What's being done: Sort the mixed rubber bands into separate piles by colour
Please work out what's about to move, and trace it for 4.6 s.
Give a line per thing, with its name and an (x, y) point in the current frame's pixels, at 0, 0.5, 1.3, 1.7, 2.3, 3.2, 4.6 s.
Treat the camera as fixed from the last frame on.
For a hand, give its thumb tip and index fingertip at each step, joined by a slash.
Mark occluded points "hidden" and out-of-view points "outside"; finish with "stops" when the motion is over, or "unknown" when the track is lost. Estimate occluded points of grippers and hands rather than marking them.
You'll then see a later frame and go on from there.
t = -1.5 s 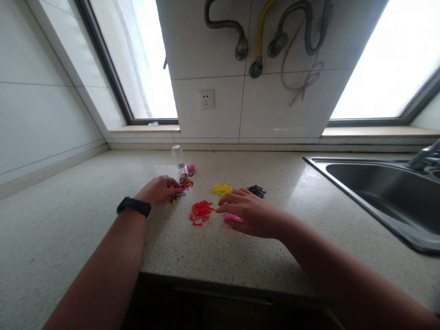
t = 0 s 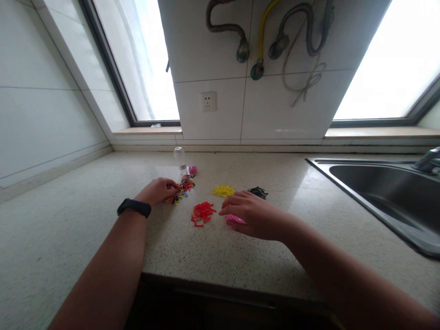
left hand: (179, 191)/(179, 191) (179, 191)/(178, 192) (180, 184)/(179, 186) (179, 183)/(178, 184) (188, 182)/(188, 181) (221, 191)/(217, 187) (223, 186)/(222, 185)

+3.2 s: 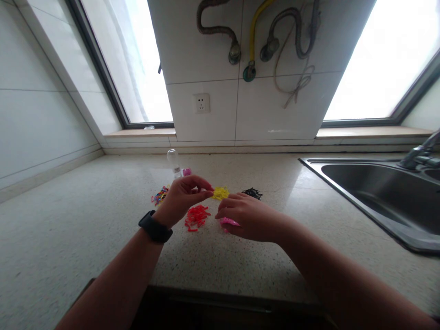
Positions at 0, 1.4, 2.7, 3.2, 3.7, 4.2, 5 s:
black rubber band: hidden hidden hidden hidden (188, 178) (229, 175) (242, 192)
left hand: (214, 194)/(209, 190) (217, 188)/(216, 187) (169, 169)/(170, 168) (172, 169)/(174, 168) (173, 169)/(174, 169) (175, 170)/(176, 170) (177, 172)/(177, 171)
right hand: (224, 227)/(217, 222) (224, 227)/(218, 223) (211, 193)/(206, 191) (185, 187)/(190, 185) (190, 181)/(192, 182) (230, 178)/(232, 177) (244, 190)/(243, 189)

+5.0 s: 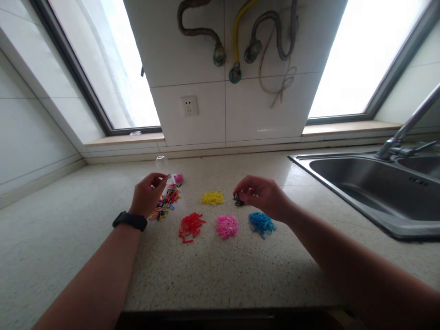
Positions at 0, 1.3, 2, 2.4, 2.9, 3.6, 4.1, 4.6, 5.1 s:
left hand: (167, 179)/(166, 179) (165, 178)/(164, 177) (165, 179)/(164, 178) (165, 179)/(165, 178) (165, 180)/(164, 178) (166, 180)/(165, 179) (168, 182)/(168, 183) (170, 188)/(169, 186) (171, 186)/(170, 187)
right hand: (238, 195)/(236, 193) (233, 203)/(231, 201) (252, 192)/(249, 193) (255, 199)/(250, 200) (249, 199)/(244, 198) (247, 201)/(239, 196) (246, 200)/(241, 199) stops

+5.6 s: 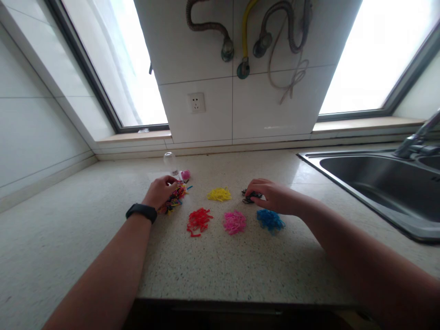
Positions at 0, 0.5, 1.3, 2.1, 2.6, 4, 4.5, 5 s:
blue rubber band: hidden hidden (250, 212) (270, 220) hidden hidden hidden hidden
left hand: (179, 183)/(178, 183) (181, 179)/(180, 181) (244, 208)/(247, 207) (265, 224)/(270, 221) (265, 229)/(272, 228) outside/(280, 310) outside/(269, 325) outside/(267, 322)
right hand: (253, 199)/(246, 199) (253, 199)/(247, 199) (259, 192)/(253, 193) (260, 192)/(255, 193) (260, 193)/(255, 195) (228, 185)/(224, 184) (194, 188)/(194, 186) (200, 179)/(201, 180)

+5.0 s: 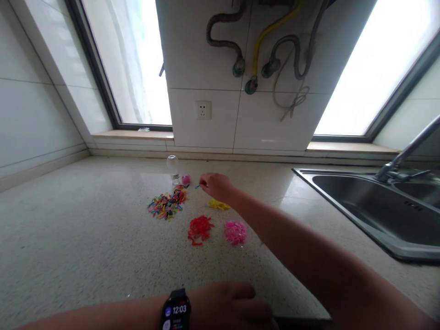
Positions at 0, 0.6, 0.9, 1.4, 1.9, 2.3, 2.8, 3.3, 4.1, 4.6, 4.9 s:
blue rubber band: (197, 187) (272, 186) (264, 192) (263, 196) (273, 221) hidden hidden hidden hidden hidden hidden
right hand: (203, 186)/(202, 186) (273, 190)/(274, 190) (267, 198)/(269, 198) (267, 199)/(269, 199) (276, 221)/(276, 220) (282, 231)/(281, 229) (286, 239)/(284, 237) (280, 237)/(278, 236) (282, 233)/(281, 231) (282, 233)/(281, 230) (276, 218)/(277, 218)

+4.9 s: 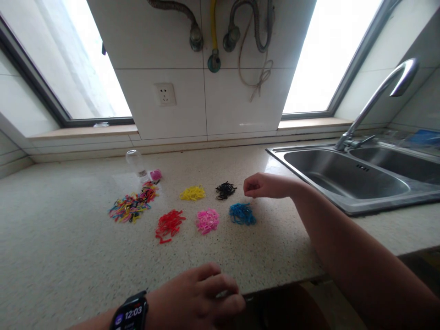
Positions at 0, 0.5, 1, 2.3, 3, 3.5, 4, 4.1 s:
left hand: outside/(235, 319) outside/(235, 320) (182, 218)/(188, 217) (149, 194)/(150, 193) (144, 194)/(145, 194) (143, 194)/(142, 195) stops
right hand: (246, 198)/(248, 198) (241, 191)/(243, 192) stops

